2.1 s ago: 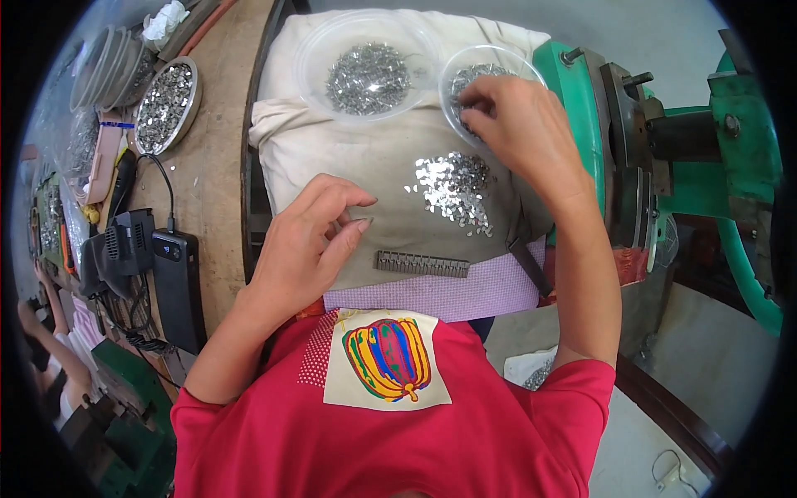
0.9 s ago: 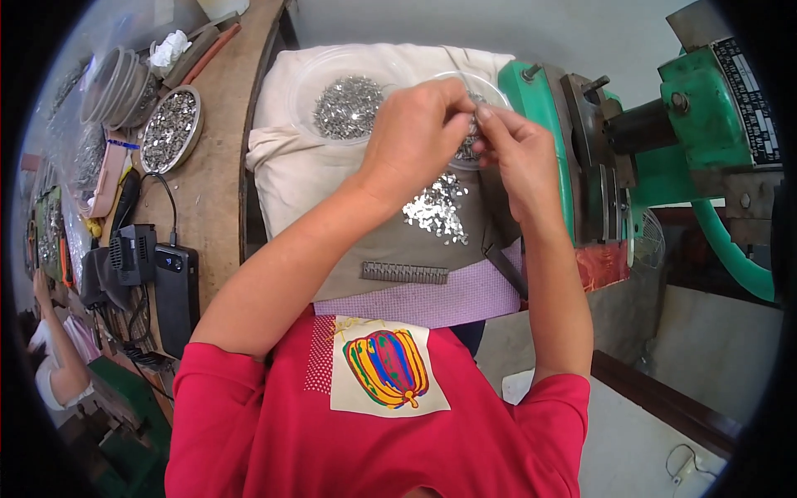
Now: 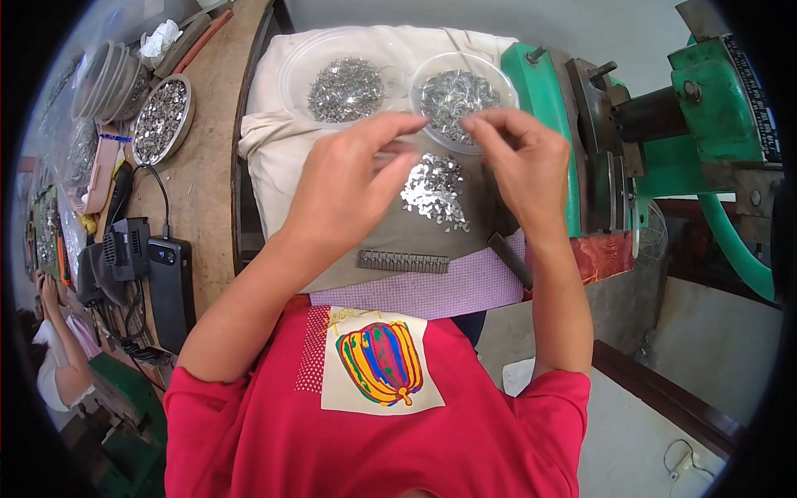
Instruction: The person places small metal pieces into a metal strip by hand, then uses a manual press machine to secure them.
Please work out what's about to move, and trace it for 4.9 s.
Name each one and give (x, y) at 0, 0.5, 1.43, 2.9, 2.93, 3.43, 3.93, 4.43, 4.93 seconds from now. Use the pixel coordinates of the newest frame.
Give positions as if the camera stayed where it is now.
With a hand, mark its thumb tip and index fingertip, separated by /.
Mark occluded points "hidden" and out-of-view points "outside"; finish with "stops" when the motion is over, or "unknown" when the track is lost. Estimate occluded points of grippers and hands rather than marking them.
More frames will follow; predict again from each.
pinch of small metal pins: (462, 122) (422, 225) (418, 256) (435, 258) (436, 259) (432, 258) (443, 258) (447, 257) (483, 206)
left hand: (406, 160)/(418, 124) (341, 238)/(351, 210) (345, 238)/(358, 207) (346, 238)/(360, 208) (346, 238)/(359, 208) (347, 235)/(357, 206) (346, 240)/(360, 208) (347, 238)/(356, 209) (346, 246)/(356, 214)
right hand: (468, 126)/(472, 125) (431, 230)/(436, 224) (427, 261)/(430, 249) (439, 264)/(447, 255) (440, 265)/(448, 255) (438, 264)/(446, 254) (449, 264)/(454, 254) (455, 264)/(459, 254) (485, 212)/(490, 204)

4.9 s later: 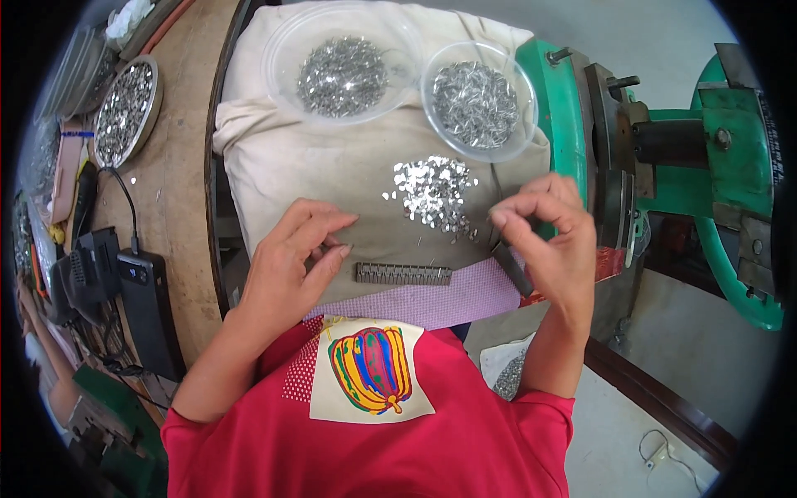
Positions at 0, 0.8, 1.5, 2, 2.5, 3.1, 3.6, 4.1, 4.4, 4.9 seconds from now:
smooth flat metal bar: (512, 268) (512, 268) (512, 268) (512, 268) (519, 275) (514, 271) (512, 271) (516, 274) (516, 275) (477, 282)
pinch of small metal pins: (491, 215) (438, 264) (426, 266) hidden hidden hidden hidden hidden hidden hidden
left hand: (338, 253)/(350, 218) (332, 254)/(345, 221) (320, 277)/(331, 243) (343, 290)/(344, 261) (344, 288)/(342, 273) (346, 283)/(344, 269) (348, 282)/(347, 267) (345, 283)/(344, 266) (346, 282)/(345, 265) (342, 280)/(340, 261)
right hand: (492, 222)/(498, 214) (449, 275)/(452, 260) (435, 273)/(439, 265) (475, 275)/(482, 264) (503, 277)/(513, 270) (498, 274)/(517, 258) (496, 270)/(515, 254) (501, 276)/(519, 258) (504, 283)/(519, 265) (473, 284)/(484, 268)

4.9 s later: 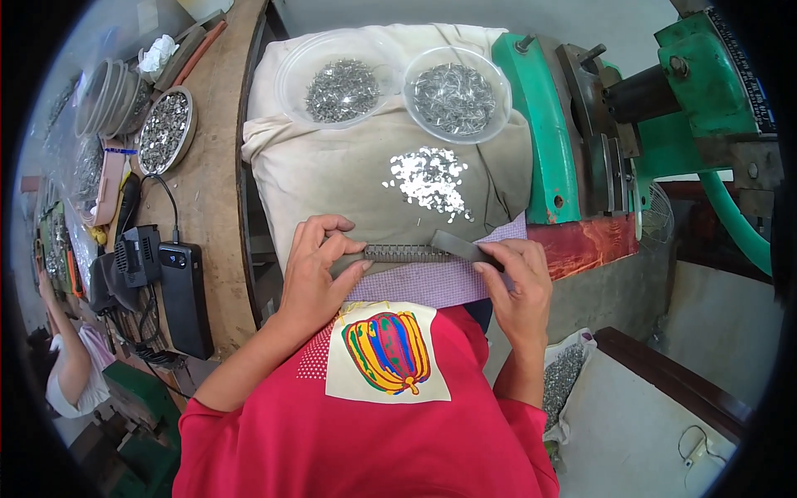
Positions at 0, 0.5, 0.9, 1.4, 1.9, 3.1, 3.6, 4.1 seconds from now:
slotted metal strip: (405, 253) (405, 251) (406, 250) (413, 267) (428, 271) (598, 231) hidden hidden
smooth flat metal bar: (468, 250) (398, 253) (404, 256) (406, 271) (413, 262) (604, 234) (604, 183) (605, 186)
left hand: (358, 269)/(355, 251) (352, 254)/(345, 253) (356, 260)/(344, 261) (354, 286)/(358, 263) (349, 265)/(356, 244) (600, 195)/(596, 187) (569, 196)/(600, 178) (574, 203)/(599, 183)
right hand: (479, 266)/(486, 248) (419, 268)/(418, 247) (440, 269)/(449, 242) (445, 283)/(454, 263) (437, 282)/(447, 261) (587, 257)/(605, 255) (617, 202)/(626, 185) (614, 176)/(603, 179)

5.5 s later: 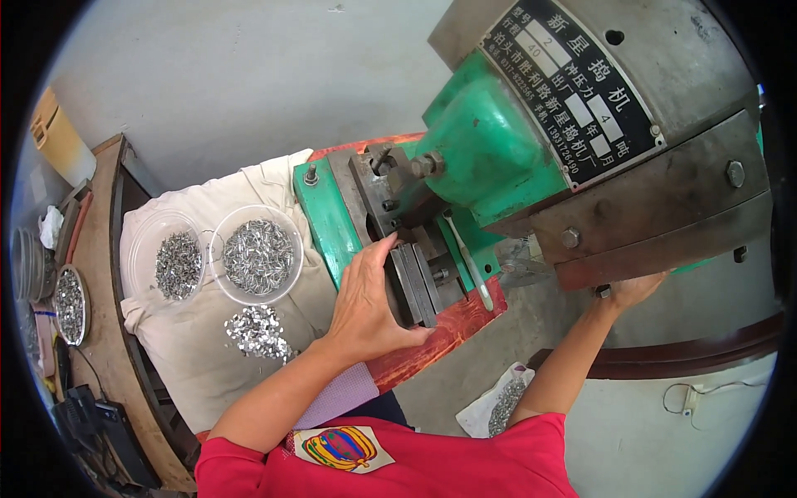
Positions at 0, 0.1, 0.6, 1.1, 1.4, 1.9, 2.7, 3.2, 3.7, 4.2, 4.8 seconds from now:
smooth flat metal bar: (412, 284) (412, 284) (417, 278) (410, 239) (423, 234) (423, 234) (423, 234) (423, 234) (413, 281) (420, 287) (420, 287)
green press handwheel: (691, 264) (698, 264) (679, 257) (679, 256) (695, 270) (675, 269) hidden hidden (667, 257) (612, 270) (612, 270)
steel sliding die block: (417, 281) (419, 282) (421, 279) (412, 250) (449, 241) (426, 243) (420, 245) (417, 246) (422, 282) stops
left hand: (422, 327)/(391, 234) (422, 327)/(392, 236) (406, 320)/(389, 243) (398, 271)/(377, 202) (429, 262)/(414, 190) (408, 260)/(388, 188) unknown
right hand: (668, 258)/(664, 236) (670, 256)/(666, 233) (726, 229)/(708, 220) (736, 205)/(729, 201) (762, 219)/(759, 214) (722, 225)/(722, 219) (719, 226)/(720, 219) (698, 239)/(700, 230) (722, 220)/(715, 215) (443, 261)/(440, 260) (452, 299)/(466, 295)

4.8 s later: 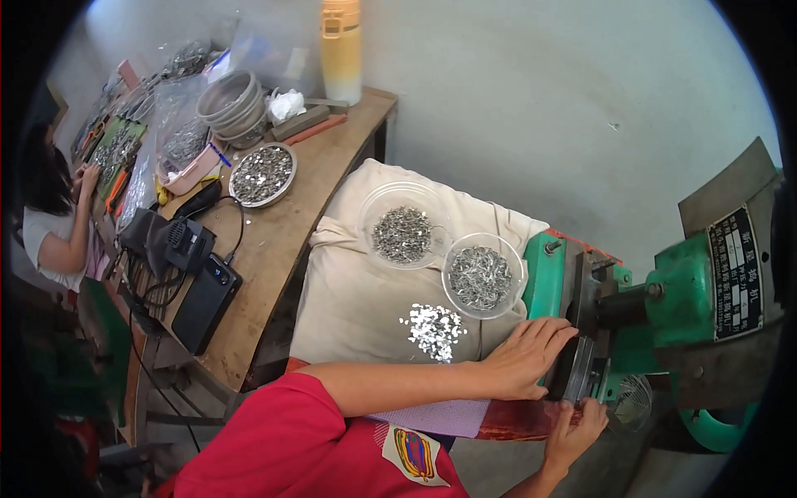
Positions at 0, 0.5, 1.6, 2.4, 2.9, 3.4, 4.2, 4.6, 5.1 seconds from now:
slotted metal strip: hidden hidden (511, 349) (474, 223) (406, 392) (408, 398) stops
smooth flat metal bar: (580, 369) (578, 377) (481, 361) (476, 283) (473, 396) (489, 398) hidden hidden hidden
left hand: (539, 391)/(571, 329) (532, 396)/(557, 365) (510, 330)/(497, 345) (439, 238)/(444, 239) (394, 388)/(392, 383) (383, 404)/(385, 388) (381, 325)/(393, 315) (384, 328)/(396, 318) (392, 334)/(390, 325)
right hand: (571, 399)/(579, 403) (575, 396)/(576, 402) (517, 371)/(515, 360) (499, 275)/(497, 270) (502, 403)/(504, 404) (507, 407)/(519, 406) (424, 381)/(429, 376) (426, 369)/(422, 362) (429, 369)/(433, 361)

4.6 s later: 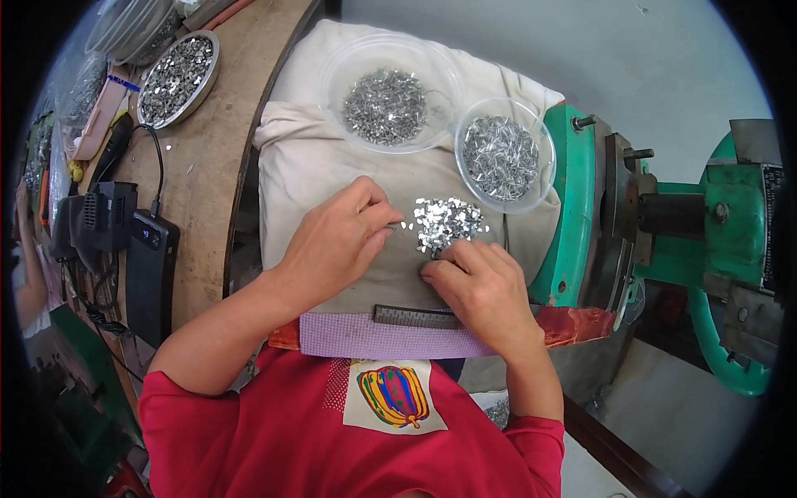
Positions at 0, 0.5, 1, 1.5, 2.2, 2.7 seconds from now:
left hand: (379, 236)/(393, 220) (390, 241)/(387, 231) (391, 237)/(386, 227) (374, 312)/(372, 305) (377, 294)/(384, 279) (427, 255)/(428, 242)
right hand: (442, 283)/(436, 274) (445, 281)/(451, 272) (431, 234)/(429, 223) (427, 278)/(435, 271) (489, 468)/(494, 486) (598, 484)/(597, 495)

